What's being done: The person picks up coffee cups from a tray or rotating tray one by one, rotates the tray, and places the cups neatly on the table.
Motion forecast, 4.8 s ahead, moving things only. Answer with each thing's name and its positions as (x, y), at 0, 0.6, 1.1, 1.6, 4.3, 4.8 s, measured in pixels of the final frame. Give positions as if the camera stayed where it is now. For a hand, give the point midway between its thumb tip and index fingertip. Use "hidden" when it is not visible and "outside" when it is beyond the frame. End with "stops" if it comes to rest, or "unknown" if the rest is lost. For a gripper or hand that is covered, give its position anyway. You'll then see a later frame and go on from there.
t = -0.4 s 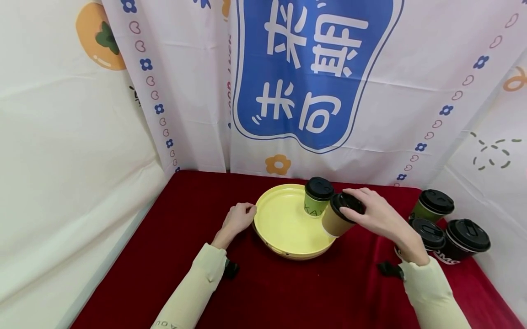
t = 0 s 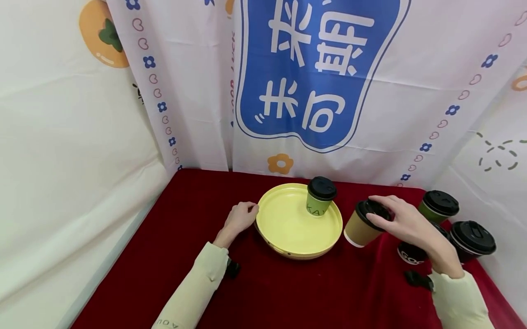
brown paper coffee cup with black lid: (366, 224) (386, 238) (388, 238) (384, 237) (466, 277) (466, 277)
right hand: (361, 208) (378, 219) (377, 222) (373, 222) unknown

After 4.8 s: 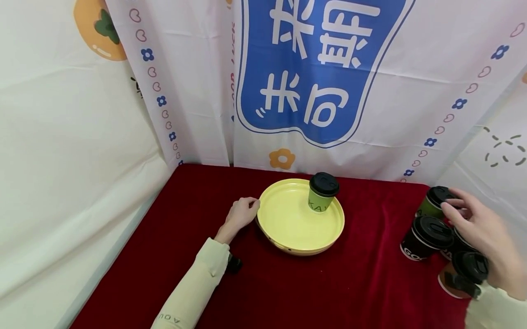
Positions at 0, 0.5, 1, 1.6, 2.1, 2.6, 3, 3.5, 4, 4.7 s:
left hand: (253, 200) (253, 201) (253, 201) (253, 201) (253, 201) (253, 200) (256, 196) (283, 217) (290, 245) (283, 248)
right hand: (434, 198) (384, 192) (354, 201) (338, 209) (334, 211) stops

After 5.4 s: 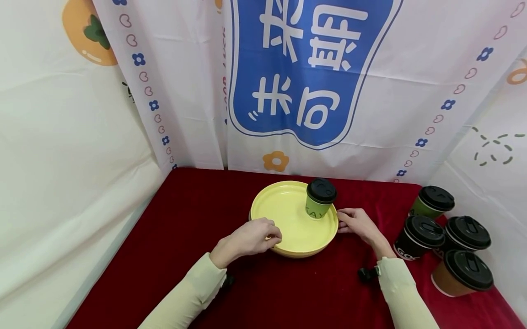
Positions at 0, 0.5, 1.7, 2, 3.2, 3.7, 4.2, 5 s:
left hand: (274, 242) (293, 243) (277, 249) (285, 248) (283, 252) (295, 250) (297, 254) (283, 253)

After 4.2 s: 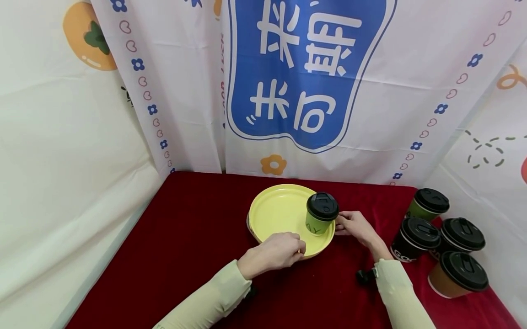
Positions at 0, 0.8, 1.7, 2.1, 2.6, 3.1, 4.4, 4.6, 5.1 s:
green paper coffee cup with black lid: (320, 213) (320, 213) (320, 213) (320, 213) (320, 213) (320, 213) (312, 223) stops
left hand: (295, 256) (281, 255) (262, 203) (247, 198) (245, 208) (244, 209) (246, 203) stops
right hand: (325, 216) (324, 216) (325, 216) (324, 216) (324, 217) (328, 213) (302, 209) (302, 208) (303, 204)

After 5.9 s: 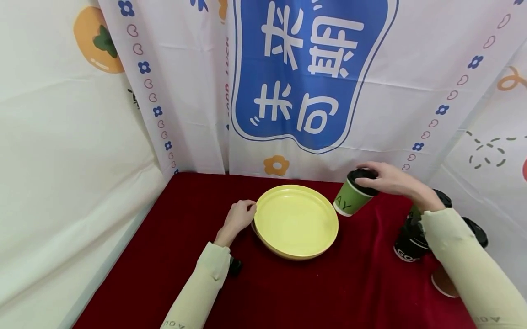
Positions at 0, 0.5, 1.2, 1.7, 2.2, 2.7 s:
green paper coffee cup with black lid: (356, 193) (377, 191) (397, 198) (398, 207) (396, 211) (394, 210)
right hand: (347, 175) (367, 172) (389, 182) (387, 192) (388, 195) (384, 194)

